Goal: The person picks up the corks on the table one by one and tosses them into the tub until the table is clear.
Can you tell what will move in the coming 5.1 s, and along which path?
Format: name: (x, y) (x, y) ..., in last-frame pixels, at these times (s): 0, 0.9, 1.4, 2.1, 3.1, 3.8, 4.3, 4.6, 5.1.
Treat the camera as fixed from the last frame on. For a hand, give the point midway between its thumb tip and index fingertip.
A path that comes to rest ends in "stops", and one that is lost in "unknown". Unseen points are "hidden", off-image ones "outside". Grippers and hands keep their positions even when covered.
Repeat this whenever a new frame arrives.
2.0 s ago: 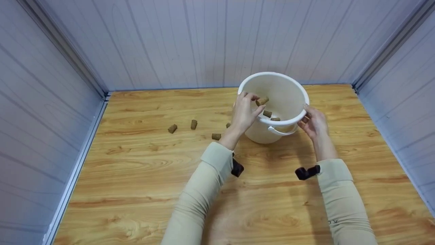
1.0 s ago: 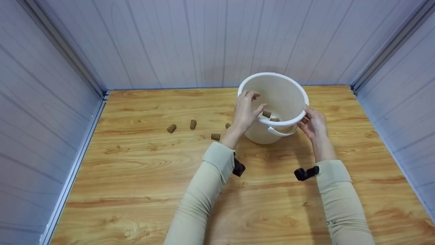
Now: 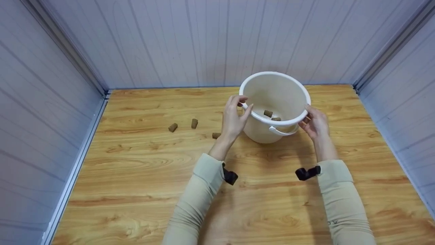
left hand: (248, 101) (228, 111) (221, 121) (216, 128) (215, 132) stops

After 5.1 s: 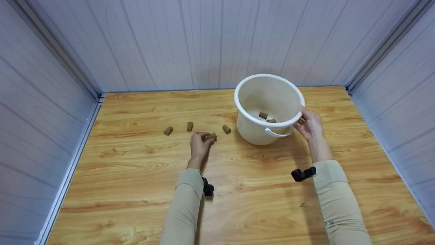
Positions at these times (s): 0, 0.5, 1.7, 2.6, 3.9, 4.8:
brown cork: (212, 136) (213, 132) (230, 124) (251, 108) hidden hidden
left hand: (210, 136) (211, 132) (227, 123) (249, 108) (258, 97) (250, 97)

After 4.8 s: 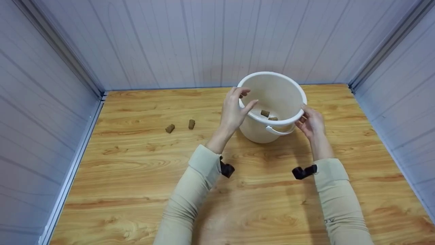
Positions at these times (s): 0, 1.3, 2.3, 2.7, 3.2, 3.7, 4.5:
left hand: (252, 94) (232, 107) (227, 122) stops

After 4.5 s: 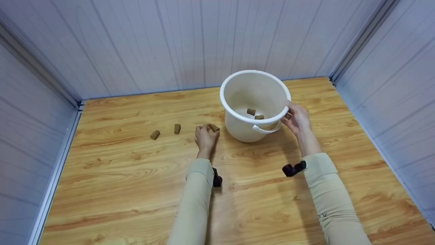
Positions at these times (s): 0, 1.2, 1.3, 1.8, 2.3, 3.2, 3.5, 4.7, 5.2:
brown cork: (215, 128) (214, 127) (213, 127) (213, 116) (216, 107) (229, 102) (235, 101) hidden hidden
left hand: (213, 126) (212, 126) (212, 126) (211, 115) (214, 106) (227, 100) (234, 99) (245, 92) (237, 92)

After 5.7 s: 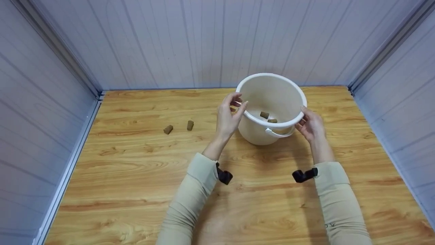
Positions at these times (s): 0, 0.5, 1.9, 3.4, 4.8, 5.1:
left hand: (243, 97) (228, 104) (196, 124) (189, 125) stops

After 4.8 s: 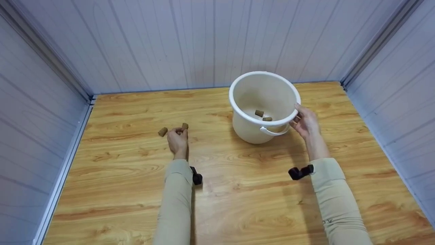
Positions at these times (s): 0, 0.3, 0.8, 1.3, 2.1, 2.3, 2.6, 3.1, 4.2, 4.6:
brown cork: (185, 127) (185, 126) (187, 122) (191, 121) (205, 115) (208, 114) (215, 111) (232, 106) (255, 99) hidden
left hand: (182, 128) (182, 127) (185, 123) (189, 122) (201, 117) (204, 116) (211, 113) (228, 107) (250, 98) (250, 97)

